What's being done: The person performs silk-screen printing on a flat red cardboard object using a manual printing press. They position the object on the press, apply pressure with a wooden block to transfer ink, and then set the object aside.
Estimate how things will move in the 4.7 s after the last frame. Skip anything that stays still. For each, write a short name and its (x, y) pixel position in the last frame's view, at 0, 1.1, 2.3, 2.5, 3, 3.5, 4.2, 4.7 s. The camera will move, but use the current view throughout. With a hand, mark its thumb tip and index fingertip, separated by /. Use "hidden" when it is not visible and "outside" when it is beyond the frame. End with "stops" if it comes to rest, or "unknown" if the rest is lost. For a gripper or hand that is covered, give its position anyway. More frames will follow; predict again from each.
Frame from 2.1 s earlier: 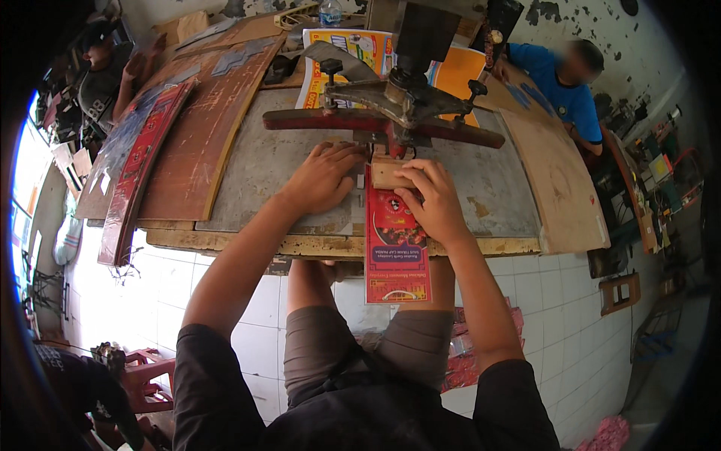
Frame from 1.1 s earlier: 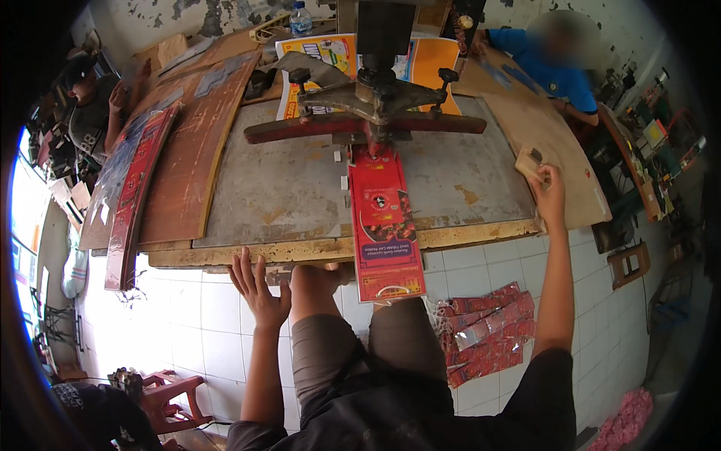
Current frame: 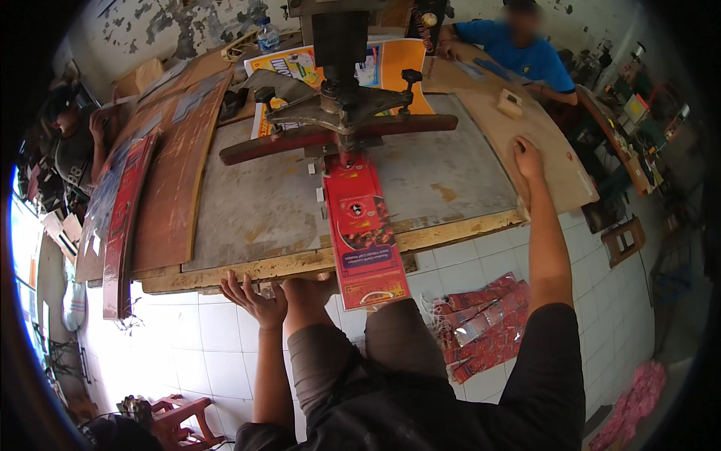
red printed cardboard strip with string: (362, 225) (362, 225) (376, 209) (369, 206) (360, 210) (360, 211) (338, 225) (352, 212)
left hand: (271, 279)/(244, 272) (329, 284)/(297, 274) (357, 275)/(371, 269) (354, 275)/(365, 274) (358, 276)/(368, 275) (359, 279)/(369, 279) (279, 286)/(280, 287) (307, 116)/(303, 103)
right hand: (515, 142)/(517, 137) (465, 249)/(477, 223) (452, 256)/(473, 225) (408, 307)/(421, 255) (382, 299)/(383, 263) (383, 300)/(383, 265) (378, 302)/(382, 260) (382, 303)/(386, 260)

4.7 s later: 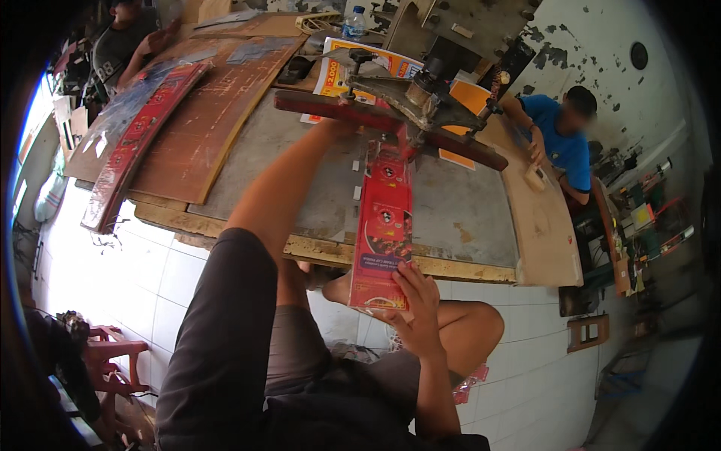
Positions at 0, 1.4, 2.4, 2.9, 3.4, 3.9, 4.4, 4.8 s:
red printed cardboard strip with string: (385, 219) (394, 200) (382, 182) (389, 190) stops
left hand: (361, 114)/(362, 100) (371, 109)/(372, 95) (356, 120)/(358, 107) (343, 221)/(348, 191) (366, 250)/(368, 228) stops
right hand: (380, 313)/(396, 274) (394, 273)/(407, 242) (391, 247)/(404, 215) (386, 248)/(403, 218) (395, 251)/(407, 219) stops

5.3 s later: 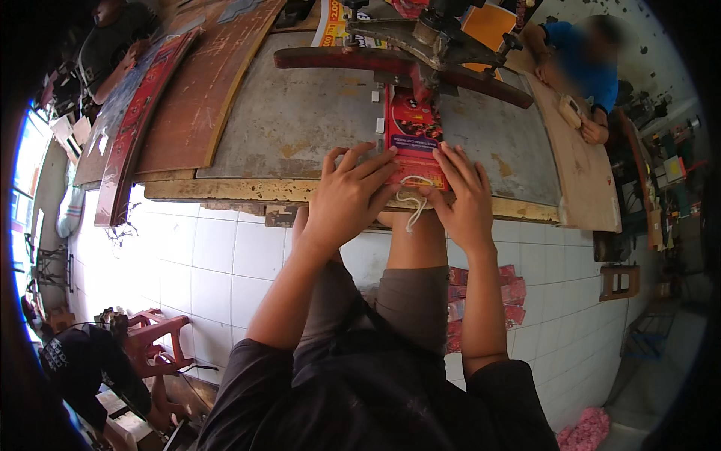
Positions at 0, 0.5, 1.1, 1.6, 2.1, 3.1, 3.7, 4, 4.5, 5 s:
wooden block: (570, 112) (570, 112) (570, 112) (570, 112) (570, 112) (560, 118) (468, 187) (424, 144) (417, 124) (415, 123)
red printed cardboard strip with string: (413, 125) (416, 128) (415, 125) (415, 127) (414, 129) (407, 130) (411, 124) (412, 104) (405, 149) (397, 153)
left hand: (397, 190)/(396, 164) (396, 188)/(396, 163) (397, 188)/(395, 163) (394, 185)/(395, 161) (408, 221)/(414, 172) (421, 218)/(433, 182) (421, 210)/(431, 184) (425, 211)/(430, 183) (419, 212)/(435, 180) (419, 216)/(432, 186)

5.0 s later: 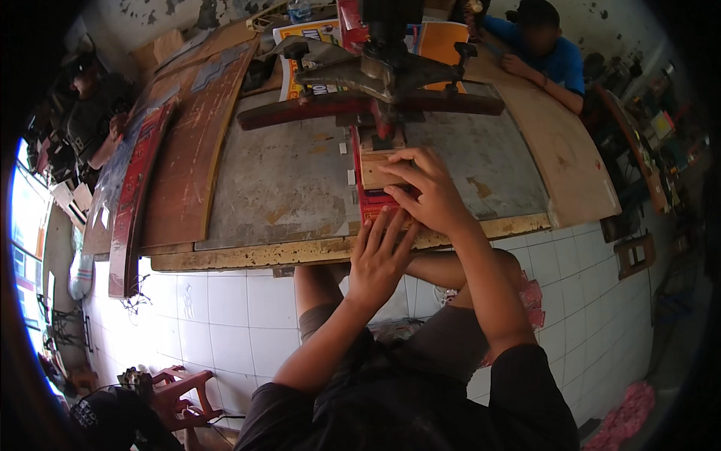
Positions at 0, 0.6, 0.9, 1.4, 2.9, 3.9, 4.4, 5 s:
wooden block: (382, 169) (372, 162) (370, 165) (369, 167) (373, 167) (561, 122) (551, 115) (551, 115)
red printed cardboard strip with string: (377, 196) (386, 190) (386, 190) (388, 179) stops
left hand: (409, 253)/(414, 223) (417, 255)/(420, 222) (422, 257)/(420, 221) (349, 178)/(354, 162) (343, 173)/(342, 166) (277, 256)/(241, 252) (272, 258)/(237, 253) (268, 261)/(235, 256)
right hand: (392, 191)/(383, 168) (395, 183)/(388, 163) (397, 183)/(390, 163) (390, 190)/(389, 161) (396, 182)/(397, 159) (560, 144)/(568, 131) (554, 145)/(555, 138) (552, 145)/(553, 140)

